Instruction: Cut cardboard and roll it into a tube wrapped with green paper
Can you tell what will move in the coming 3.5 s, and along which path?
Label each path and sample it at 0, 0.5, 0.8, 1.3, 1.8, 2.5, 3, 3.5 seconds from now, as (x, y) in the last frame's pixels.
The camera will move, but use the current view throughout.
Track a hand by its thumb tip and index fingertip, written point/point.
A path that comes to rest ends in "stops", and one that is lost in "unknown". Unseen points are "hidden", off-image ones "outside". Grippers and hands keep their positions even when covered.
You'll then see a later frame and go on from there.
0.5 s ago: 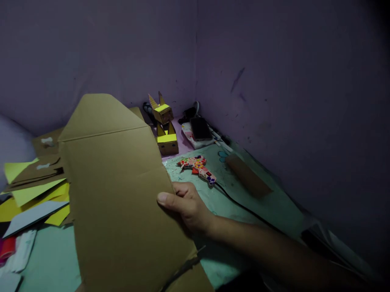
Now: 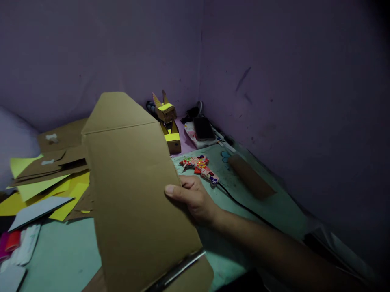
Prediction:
large brown cardboard sheet: (139, 203) (153, 200) (140, 219) (156, 191) (164, 183) (159, 186) stops
scissors with red and yellow handles: hidden (43, 240) (42, 207) (45, 217) (82, 230) (82, 232) (78, 232) (99, 230)
right hand: (165, 190)/(165, 198) (185, 193)/(165, 179) (185, 210)/(173, 204) (162, 169)/(164, 165) (179, 163)/(172, 146) (179, 172)/(174, 154) unknown

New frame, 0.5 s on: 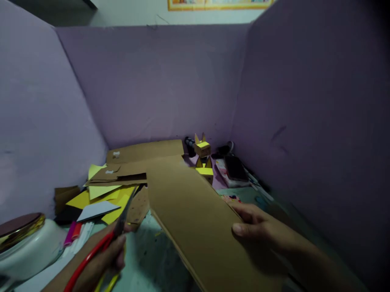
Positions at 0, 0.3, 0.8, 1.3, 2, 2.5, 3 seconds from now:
large brown cardboard sheet: (204, 227) (191, 242) (197, 220) (206, 214) (201, 216) stops
scissors with red and yellow handles: (115, 234) (127, 207) (121, 214) (141, 236) (142, 237) (141, 236) (147, 241)
left hand: (128, 232)/(133, 235) (144, 210)/(141, 200) (135, 209)/(137, 206) (141, 242)/(154, 222) (146, 244)/(155, 226) (137, 253)/(149, 235) (139, 260)/(149, 254)
right hand: (236, 229)/(213, 211) (232, 248)/(217, 239) (208, 201)/(205, 197) (223, 198)/(217, 182) (223, 207)/(218, 189) unknown

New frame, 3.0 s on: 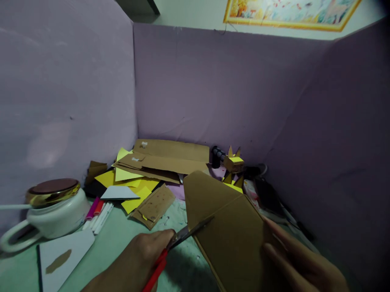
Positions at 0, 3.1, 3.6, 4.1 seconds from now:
large brown cardboard sheet: (235, 243) hidden (241, 263) (238, 260)
scissors with red and yellow handles: (169, 247) hidden hidden (182, 231)

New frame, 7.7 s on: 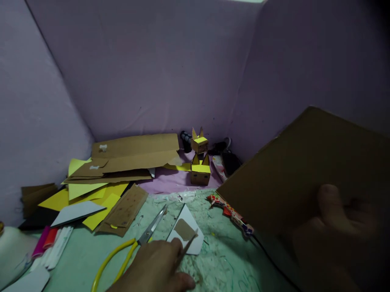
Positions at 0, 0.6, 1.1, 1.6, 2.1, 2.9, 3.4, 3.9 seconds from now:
large brown cardboard sheet: (302, 178) (277, 182) (205, 216) (178, 247) (173, 253) (215, 208) (213, 210) (193, 280)
scissors with red and yellow handles: (140, 242) (140, 242) (140, 242) (140, 242) (140, 242) (139, 232) (136, 232) (134, 230)
white-backed triangular cardboard piece: (185, 229) (185, 229) (82, 198) (73, 204) stops
small brown cardboard offcut: (186, 247) (189, 227) (74, 182) (65, 198) stops
left hand: (186, 279)/(182, 265) (183, 248)/(179, 224) (82, 184)/(61, 174) (154, 213)/(147, 220) (152, 209)/(151, 219) (136, 248)/(138, 222) (157, 239)/(151, 222) (147, 253)/(156, 227)
right hand: (321, 183)/(325, 167) (288, 178)/(305, 169) (218, 198)/(217, 196) (193, 223)/(187, 224) (189, 259)/(177, 244) (225, 207)/(221, 202) (224, 208)/(216, 202) (235, 213)/(235, 182)

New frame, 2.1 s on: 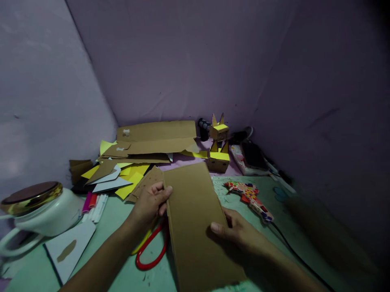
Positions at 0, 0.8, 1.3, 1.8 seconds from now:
large brown cardboard sheet: (196, 223) (237, 191) (235, 193) (220, 243)
scissors with red and yellow handles: (152, 245) (164, 204) (168, 201) (159, 200)
left hand: (176, 185)/(174, 194) (161, 216)/(161, 197) (185, 207)/(176, 196) (178, 216)/(183, 199)
right hand: (213, 228)/(199, 217) (248, 190)/(242, 186) (248, 191)/(237, 186) (263, 193)/(264, 166)

